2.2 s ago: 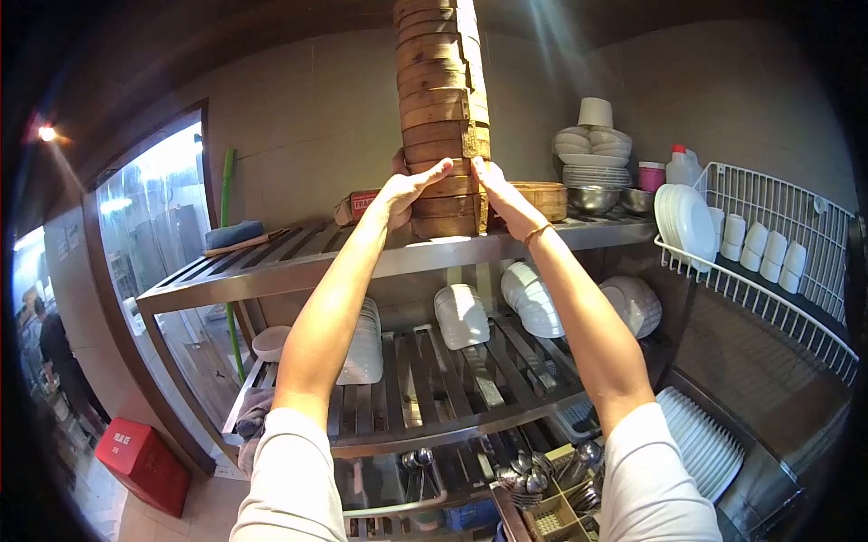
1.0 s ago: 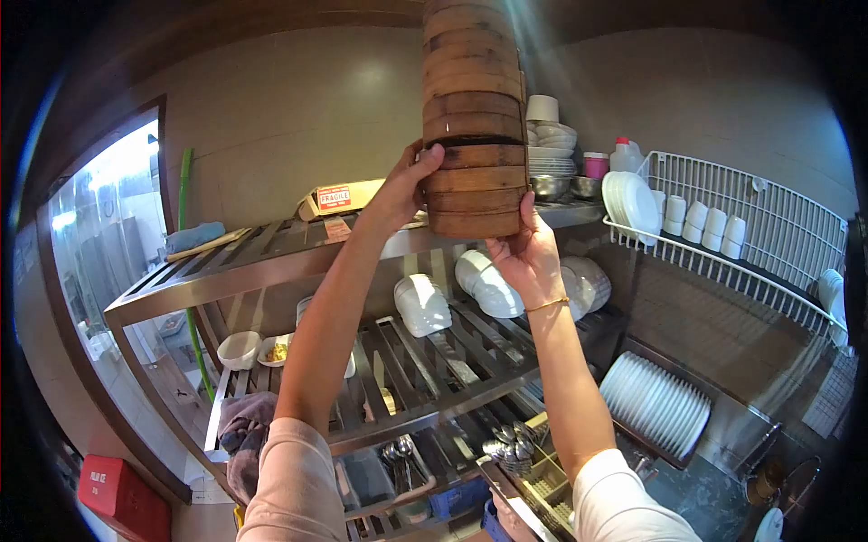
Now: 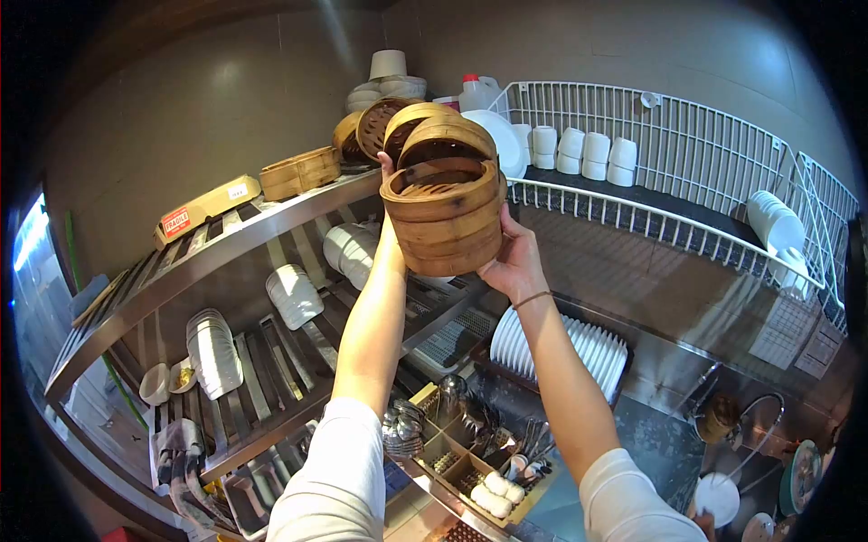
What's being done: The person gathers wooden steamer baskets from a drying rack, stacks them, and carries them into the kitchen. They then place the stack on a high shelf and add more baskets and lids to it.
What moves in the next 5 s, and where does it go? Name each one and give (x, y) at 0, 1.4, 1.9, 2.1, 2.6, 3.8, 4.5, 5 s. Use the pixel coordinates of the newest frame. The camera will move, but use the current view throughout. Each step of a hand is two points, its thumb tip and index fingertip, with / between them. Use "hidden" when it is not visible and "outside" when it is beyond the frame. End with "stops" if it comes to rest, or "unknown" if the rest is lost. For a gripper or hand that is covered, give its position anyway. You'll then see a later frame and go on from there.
short stack of bamboo steamer baskets: (445, 220) (481, 244) (498, 260) (496, 273) (489, 299) (349, 323) stops
bamboo steamer basket: (448, 141) (449, 178) (461, 195) (470, 203) (477, 234) hidden hidden (310, 322)
bamboo steamer basket: (420, 125) (394, 154) (403, 178) (430, 174) (451, 200) (298, 297) (288, 331) (281, 356)
bamboo steamer basket: (385, 127) (385, 127) (385, 127) (385, 127) (385, 127) (385, 127) (386, 132) (281, 161)
bamboo steamer basket: (353, 135) (353, 135) (353, 135) (353, 135) (353, 135) (353, 135) (379, 118) (397, 157)
left hand: (375, 150)/(425, 139) (374, 166)/(419, 140) (393, 184)/(431, 159) (395, 183)/(436, 165) (408, 206)/(428, 201) (311, 308)/(298, 312) (357, 127)/(347, 118) (217, 179)/(206, 152)
right hand: (510, 201)/(484, 198) (532, 237)/(510, 234) (551, 253)/(529, 247) (552, 257)/(525, 255) (545, 281)/(522, 277) (374, 329)/(382, 328) (405, 121)/(427, 102) (385, 103)/(405, 92)

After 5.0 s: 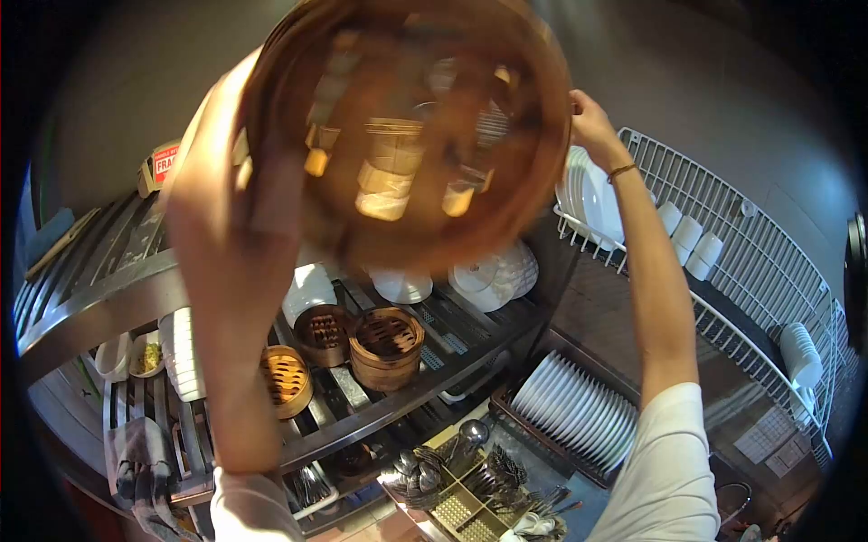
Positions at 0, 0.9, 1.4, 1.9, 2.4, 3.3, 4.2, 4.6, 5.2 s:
bamboo steamer basket: (407, 129) (252, 391) (259, 399) stops
bamboo steamer basket: (555, 200) (551, 355) (512, 377) (496, 353) (447, 341) stops
bamboo steamer basket: (450, 123) (450, 123) (464, 146) (465, 106) (359, 67) (152, 206) stops
small steel bowl: hidden (545, 154) (545, 154) (545, 154) (545, 154) (507, 139) (496, 133) (492, 119) (492, 119)
left hand: (299, 124)/(286, 47) (311, 371)/(309, 345) (461, 147)/(454, 127) (474, 110)/(463, 92) (367, 71)/(378, 47) (149, 223)/(141, 188) (159, 228)/(143, 189) (164, 225)/(144, 190) (172, 232)/(147, 189)
right hand: (543, 104)/(555, 97) (598, 390)/(606, 350) (563, 396)/(565, 367) (542, 376)/(548, 351) (485, 352)/(486, 333) (534, 146)/(530, 143) (532, 138)/(528, 135) (506, 125)/(502, 114) (444, 143)/(443, 141)

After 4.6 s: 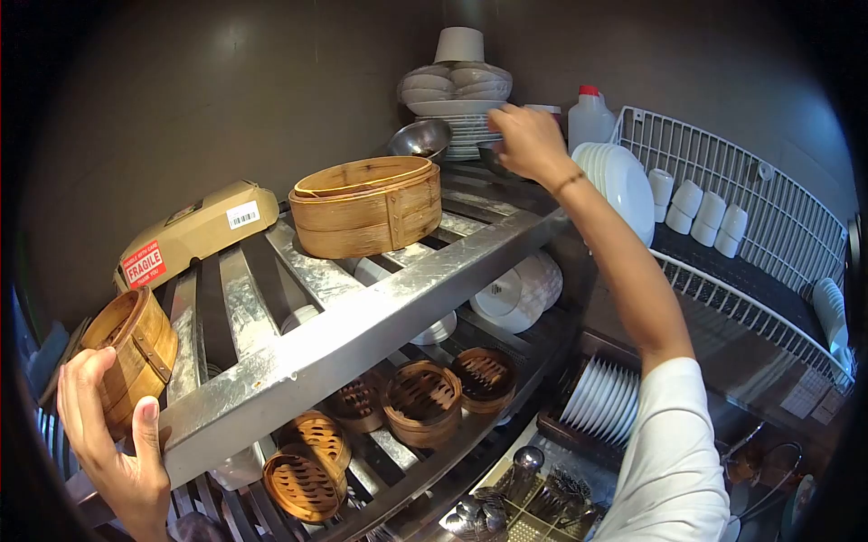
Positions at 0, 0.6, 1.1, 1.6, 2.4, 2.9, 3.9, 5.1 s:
bamboo steamer basket: (319, 440) (319, 440) (319, 440) (319, 440) (319, 440) (319, 440) (310, 446) (302, 501)
bamboo steamer basket: (304, 484) (304, 484) (304, 484) (304, 484) (304, 484) (305, 482) (324, 527) (319, 517)
bamboo steamer basket: (126, 355) (117, 356) (115, 363) (112, 377) (142, 345) (134, 405) stops
small steel bowl: (419, 140) (418, 138) (414, 151) (436, 175) (465, 157) stops
left hand: (142, 395)/(106, 358) (153, 404)/(107, 359) (139, 398)/(105, 362) (133, 398)/(102, 365) (110, 355)/(107, 327) (347, 526)/(323, 512) outside/(282, 539) outside/(230, 522)
right hand: (507, 137)/(500, 125) (437, 167)/(435, 165) (421, 151)/(417, 148) (466, 162)/(464, 151) (381, 207)/(374, 175) (475, 429)/(468, 409) (339, 467)/(325, 453) (333, 511)/(328, 466)

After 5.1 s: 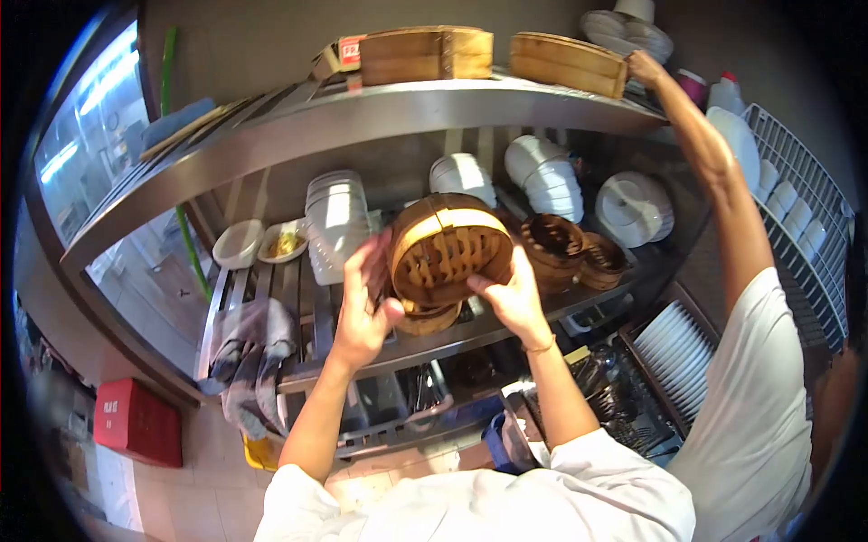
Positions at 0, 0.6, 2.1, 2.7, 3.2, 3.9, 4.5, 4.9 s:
bamboo steamer basket: (491, 233) (491, 233) (487, 208) (444, 250) (413, 249) (417, 247) (340, 271) (338, 318)
bamboo steamer basket: (452, 251) (426, 242) (413, 275) (425, 286) stops
bamboo steamer basket: (599, 260) (599, 260) (599, 260) (599, 260) (599, 260) (632, 259) (512, 279) (480, 264)
left hand: (402, 303)/(378, 234) (418, 268)/(394, 235) (402, 287)/(386, 253) (425, 298)/(408, 249) (405, 285)/(383, 249) (428, 276)/(381, 241) (359, 304)/(305, 277) (381, 316)/(343, 288)
right hand: (472, 275)/(488, 231) (470, 266)/(459, 206) (497, 245)/(496, 227) (504, 260)/(482, 251) (591, 312)/(587, 302) (636, 281)/(648, 277) (502, 318)/(526, 306) (453, 279)/(459, 264)

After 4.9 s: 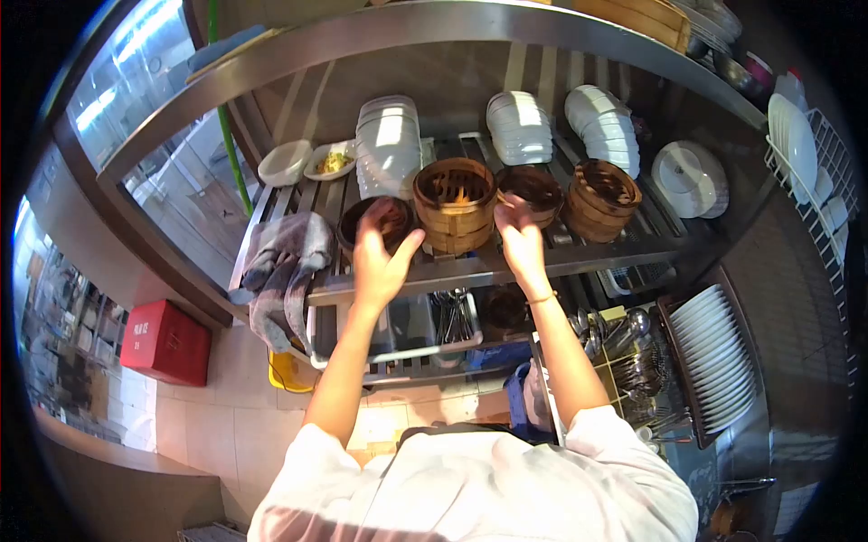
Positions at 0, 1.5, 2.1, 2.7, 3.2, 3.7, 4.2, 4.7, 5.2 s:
short stack of bamboo steamer baskets: (601, 201) (601, 201) (601, 201) (601, 201) (561, 199) (560, 127) (423, 102) stops
bamboo steamer basket: (376, 226) (438, 240) stops
bamboo steamer basket: (454, 195) (424, 179) (436, 193) stops
bamboo steamer basket: (457, 233) (427, 219) (437, 218) stops
bamboo steamer basket: (529, 195) (529, 193) (494, 125) (432, 141) (435, 158) stops
left hand: (420, 231)/(385, 199) (419, 198)/(383, 178) (459, 181)/(460, 137) (386, 159)/(391, 125) (507, 201)/(501, 177) (545, 122)/(497, 95) (376, 67)/(377, 70) (416, 94)/(368, 77) (436, 126)/(373, 86)
right hand: (499, 205)/(507, 193) (465, 179)/(468, 174) (472, 170)/(476, 141) (647, 174)/(628, 179) (618, 187)/(594, 180) (633, 127)/(603, 105) (481, 47)/(467, 61) (499, 75)/(479, 69) (493, 83)/(472, 81)

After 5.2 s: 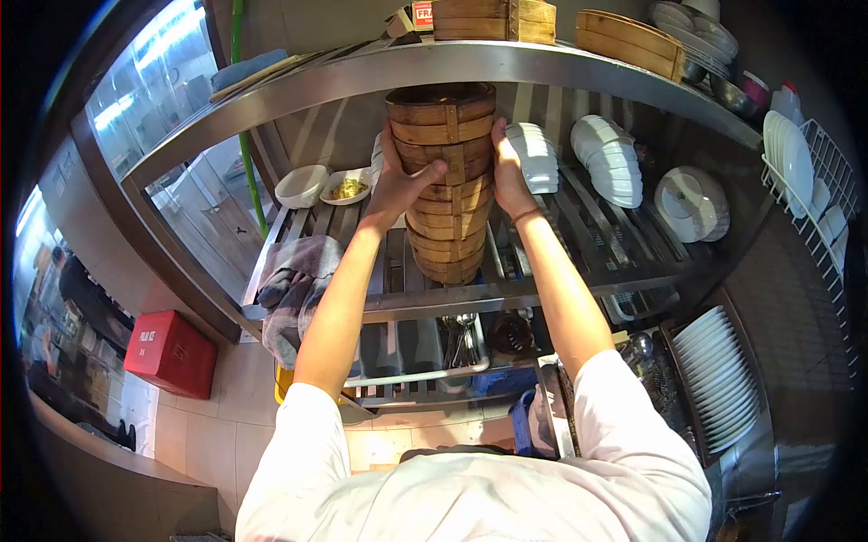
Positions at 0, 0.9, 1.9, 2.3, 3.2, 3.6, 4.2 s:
short stack of bamboo steamer baskets: (442, 133) (439, 134) (459, 148) (568, 195) outside hidden hidden
bamboo steamer basket: (449, 270) (449, 270) (453, 287) (509, 382) outside outside outside
bamboo steamer basket: (448, 226) (448, 226) (455, 241) (531, 318) hidden outside outside
bamboo steamer basket: (449, 249) (449, 249) (454, 265) (519, 353) hidden outside outside
bamboo steamer basket: (446, 198) (446, 198) (455, 214) (545, 280) outside hidden hidden
left hand: (450, 158)/(392, 117) (440, 163)/(406, 132) (444, 245)/(414, 208) (510, 331)/(492, 259) unknown
right hand: (503, 117)/(484, 115) (500, 124)/(474, 121) (509, 227)/(495, 217) (585, 344)/(604, 306) unknown

